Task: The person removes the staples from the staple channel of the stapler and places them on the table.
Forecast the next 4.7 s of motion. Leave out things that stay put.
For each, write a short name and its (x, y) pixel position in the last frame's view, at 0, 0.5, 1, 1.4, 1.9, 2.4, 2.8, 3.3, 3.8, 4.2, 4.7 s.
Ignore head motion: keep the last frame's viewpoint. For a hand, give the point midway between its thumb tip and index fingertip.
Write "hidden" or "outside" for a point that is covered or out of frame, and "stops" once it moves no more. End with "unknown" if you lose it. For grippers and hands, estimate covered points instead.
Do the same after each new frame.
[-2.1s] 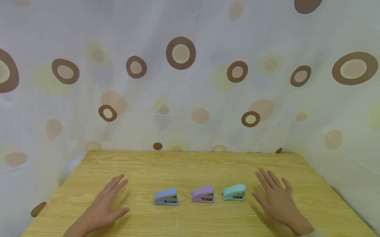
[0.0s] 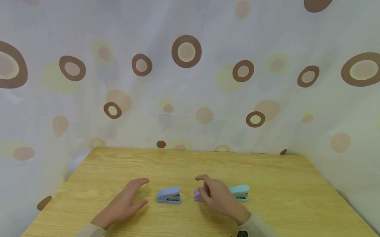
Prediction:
left hand: (155, 187) (162, 187) (171, 188) (178, 189) (178, 189) (181, 188) (180, 188) (179, 189) (175, 186) (172, 186) (165, 188)
right hand: (201, 182) (189, 189) (184, 193) (183, 194) stops

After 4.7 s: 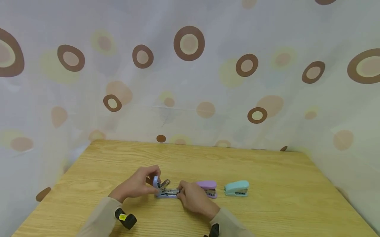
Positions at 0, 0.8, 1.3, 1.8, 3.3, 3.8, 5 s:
left hand: (165, 183) (155, 186) stops

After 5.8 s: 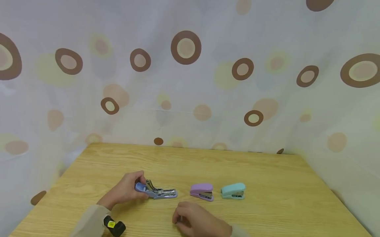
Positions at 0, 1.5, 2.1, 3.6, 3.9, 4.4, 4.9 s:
purple stapler: (202, 192) (202, 192) (202, 192) (210, 195) (209, 193) (203, 191) (200, 190)
silver staple strip: (178, 222) hidden hidden hidden hidden hidden (185, 234)
left hand: (153, 187) (160, 169) (190, 181) (214, 188) (214, 187) (206, 180) (198, 178)
right hand: (179, 219) (197, 200) (217, 182) (212, 192) stops

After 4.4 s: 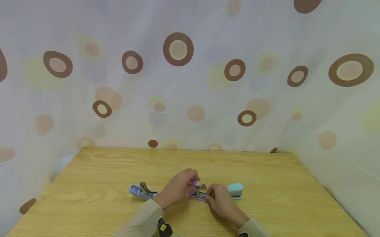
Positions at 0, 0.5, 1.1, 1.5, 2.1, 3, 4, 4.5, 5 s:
purple stapler: (198, 192) (194, 191) (189, 192) (190, 193) (190, 193) (194, 196) stops
left hand: (201, 181) (193, 180) (184, 182) (186, 184) (189, 182) (196, 190) (196, 193) (192, 192) (196, 192)

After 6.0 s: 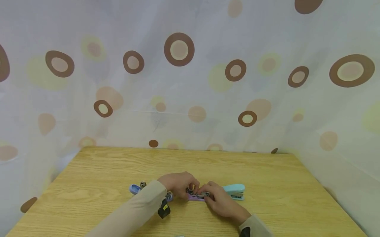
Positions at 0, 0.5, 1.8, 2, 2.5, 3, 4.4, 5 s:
silver staple strip: hidden hidden hidden hidden hidden (201, 193) (208, 193) (201, 203)
right hand: (205, 193) (206, 193) (206, 194) (207, 194) (208, 194) (209, 194) (212, 192) (205, 203)

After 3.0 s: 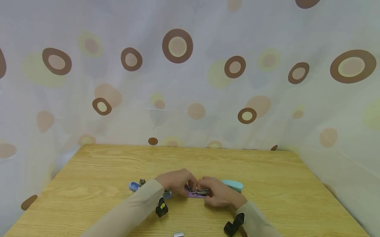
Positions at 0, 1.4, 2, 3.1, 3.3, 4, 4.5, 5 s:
silver staple strip: (201, 190) (207, 191) (200, 200) (196, 232) stops
left hand: (196, 192) (195, 189) (195, 190) (195, 190) (197, 190) (201, 183) (212, 180) (231, 178)
right hand: (208, 191) (211, 189) (204, 201) (199, 227) (198, 227) (201, 219) (224, 187) (239, 178)

